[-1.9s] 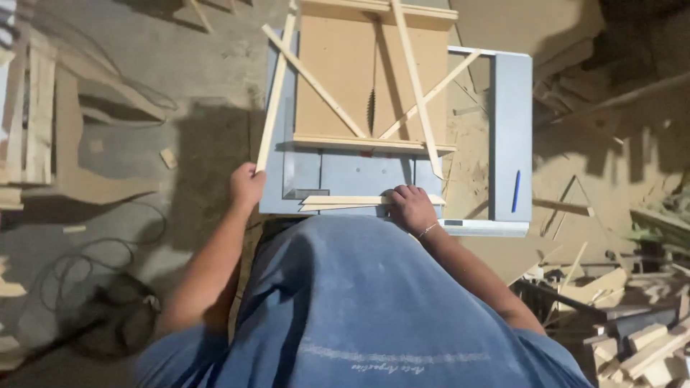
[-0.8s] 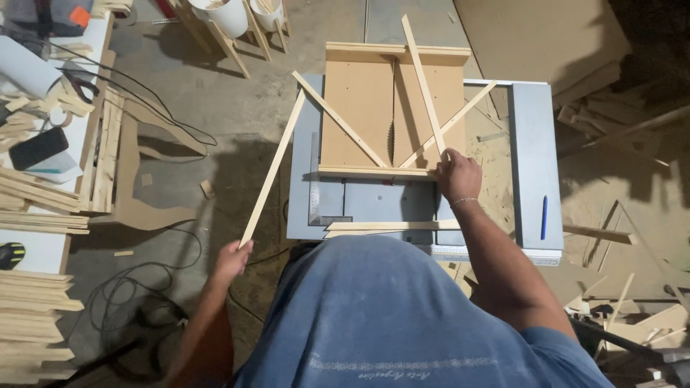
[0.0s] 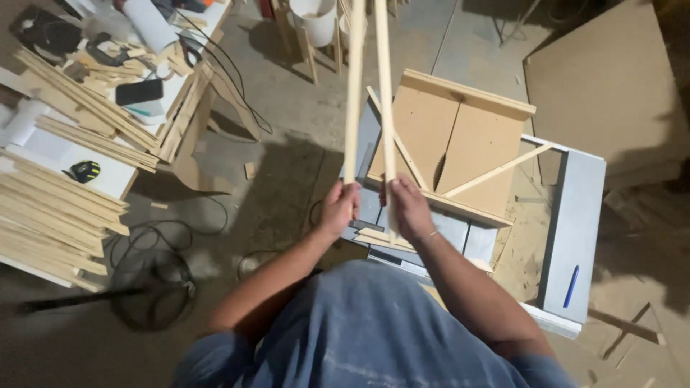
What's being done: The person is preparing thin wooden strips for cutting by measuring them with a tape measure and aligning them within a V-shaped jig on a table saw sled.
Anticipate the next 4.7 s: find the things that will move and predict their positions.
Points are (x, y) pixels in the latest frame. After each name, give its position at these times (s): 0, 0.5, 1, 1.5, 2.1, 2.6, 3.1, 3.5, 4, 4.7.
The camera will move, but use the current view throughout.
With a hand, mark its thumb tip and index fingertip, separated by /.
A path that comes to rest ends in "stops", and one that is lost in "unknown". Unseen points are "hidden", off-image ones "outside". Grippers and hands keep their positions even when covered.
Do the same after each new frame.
long thin wooden strip: (355, 92) (326, 104) (299, 176) (211, 313) (128, 224) (158, 238) (156, 241) (170, 237) (152, 239) (168, 253)
long mitred wooden strips: (386, 102) (330, 99) (224, 143) (179, 275) (127, 217) (165, 231) (163, 234) (176, 230) (156, 232) (175, 246)
left hand: (354, 184)/(359, 187) (313, 220)/(319, 221) (236, 264)/(243, 253) (150, 323)/(165, 315) (193, 260)/(201, 261) (147, 244)/(168, 249) (147, 249)/(162, 257) (159, 244)/(172, 256) (151, 223)/(161, 229) (168, 241)/(179, 248)
right hand: (393, 183)/(386, 176) (315, 207)/(313, 203) (291, 240)/(306, 219) (284, 302)/(288, 289) (224, 287)/(238, 285) (248, 295)/(257, 289) (239, 304)/(249, 289) (260, 293)/(270, 279) (294, 273)/(285, 269) (254, 301)/(249, 277)

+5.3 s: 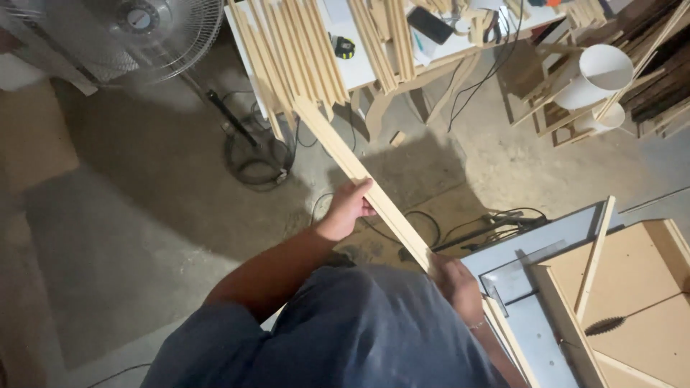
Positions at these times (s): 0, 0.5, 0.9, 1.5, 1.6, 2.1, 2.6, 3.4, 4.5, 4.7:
long thin wooden strip: (364, 189) (388, 119) (391, 48) outside outside outside outside outside outside outside
long mitred wooden strips: (369, 185) (392, 117) (395, 47) outside outside outside outside outside outside outside
black and yellow tape measure: (343, 47) (343, 47) (343, 47) (333, 2) outside (254, 58) (253, 63) (313, 46) (326, 60) (352, 72)
left hand: (372, 182)/(375, 188) (400, 144)/(397, 152) (368, 69)/(362, 55) (341, 3)/outside outside (264, 48)/(248, 40) (264, 54)/(246, 45) (322, 43)/(315, 20) (330, 34)/(333, 40) (353, 41)/(359, 59)
right hand: (427, 278)/(430, 254) (431, 229)/(442, 220) (415, 170)/(427, 161) (377, 89)/(388, 84) (367, 89)/(377, 82) (354, 102)/(361, 92) (347, 102)/(357, 77) (336, 88)/(353, 59) (366, 93)/(371, 101) (381, 88)/(382, 95)

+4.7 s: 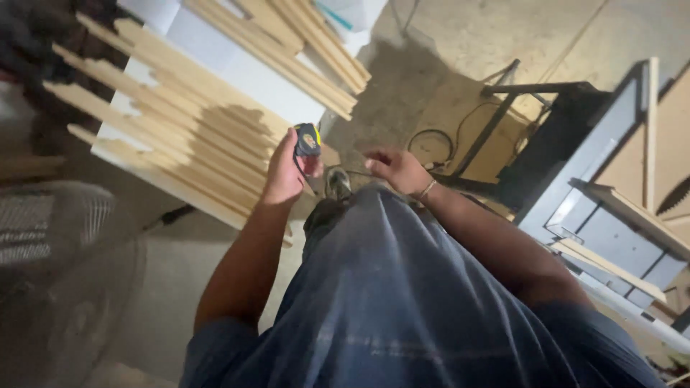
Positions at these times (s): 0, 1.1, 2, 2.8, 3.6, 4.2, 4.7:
short mitred wooden strip: (612, 269) (668, 287) (598, 273) (340, 188) (301, 114) (286, 114) (324, 57)
short mitred wooden strip: (604, 273) (655, 287) (595, 276) (337, 187) (289, 105) (270, 109) (246, 78)
black and yellow tape measure: (307, 140) hidden hidden (355, 11) stops
right hand: (365, 162)/(365, 156) (598, 279)/(621, 269) (600, 280)/(609, 276) (397, 218)/(400, 203) (356, 144)/(357, 139) (341, 157)/(342, 149) (369, 105)/(367, 110)

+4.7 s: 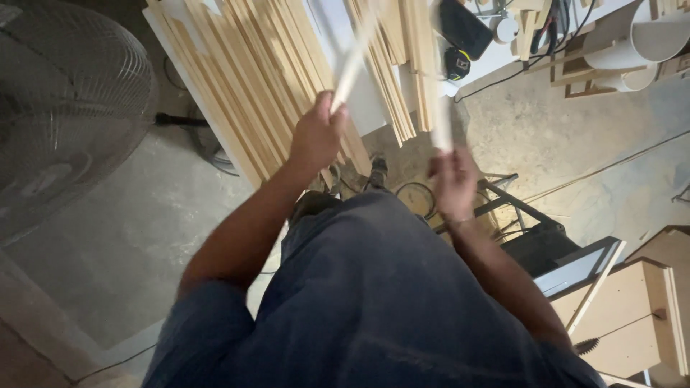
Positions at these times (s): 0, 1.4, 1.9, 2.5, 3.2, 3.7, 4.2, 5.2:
short mitred wooden strip: (438, 92) (376, 78) (366, 79) (366, 79) (366, 79) (366, 79) (366, 79) (348, 60)
short mitred wooden strip: (356, 59) (348, 98) (349, 107) (341, 82) stops
white sheet of paper: hidden hidden hidden outside outside outside outside (312, 200)
bundle of thin wooden strips: (385, 70) (385, 70) (385, 70) (385, 70) (365, 14) outside outside (331, 38)
left hand: (350, 117)/(345, 107) (360, 87)/(358, 80) (349, 86)/(344, 87) outside outside outside outside (266, 229)/(264, 226)
right hand: (443, 152)/(437, 155) (401, 132)/(400, 121) (371, 127)/(371, 102) (371, 123)/(371, 99) (369, 45)/(358, 17) (373, 36)/(364, 6) (365, 51)/(363, 27) (369, 91)/(369, 84)

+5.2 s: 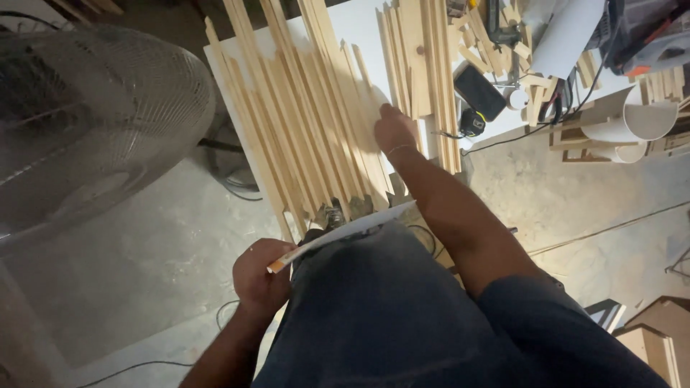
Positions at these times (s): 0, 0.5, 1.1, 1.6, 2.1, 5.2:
short mitred wooden strip: (374, 108) (371, 126) (373, 118) (375, 125) (372, 118) (358, 108)
white sheet of paper: (343, 231) (222, 224) (230, 230) (232, 232) (232, 230) hidden
left hand: (294, 253)/(292, 250) (174, 270)/(179, 285) (180, 273)/(188, 289) (181, 271)/(186, 293) (186, 271)/(189, 290) (476, 181)/(468, 173)
right hand: (389, 136)/(390, 131) (454, 61)/(435, 68) (388, 135)/(383, 124) (381, 123)/(376, 117) (379, 132)/(380, 130) unknown

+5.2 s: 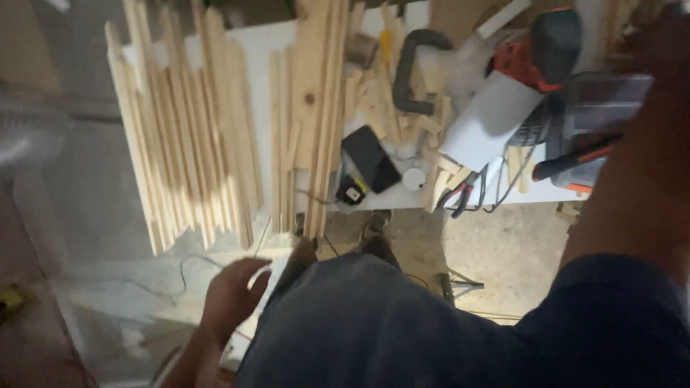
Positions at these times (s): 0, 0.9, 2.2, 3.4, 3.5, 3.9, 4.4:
bundle of thin wooden strips: (282, 140) (282, 140) (276, 163) stops
left hand: (267, 276)/(269, 263) (268, 248)/(277, 233) (257, 206)/(256, 202) (244, 258)/(253, 245) (241, 255)/(248, 236) (256, 249)/(262, 237) (252, 245)/(261, 242)

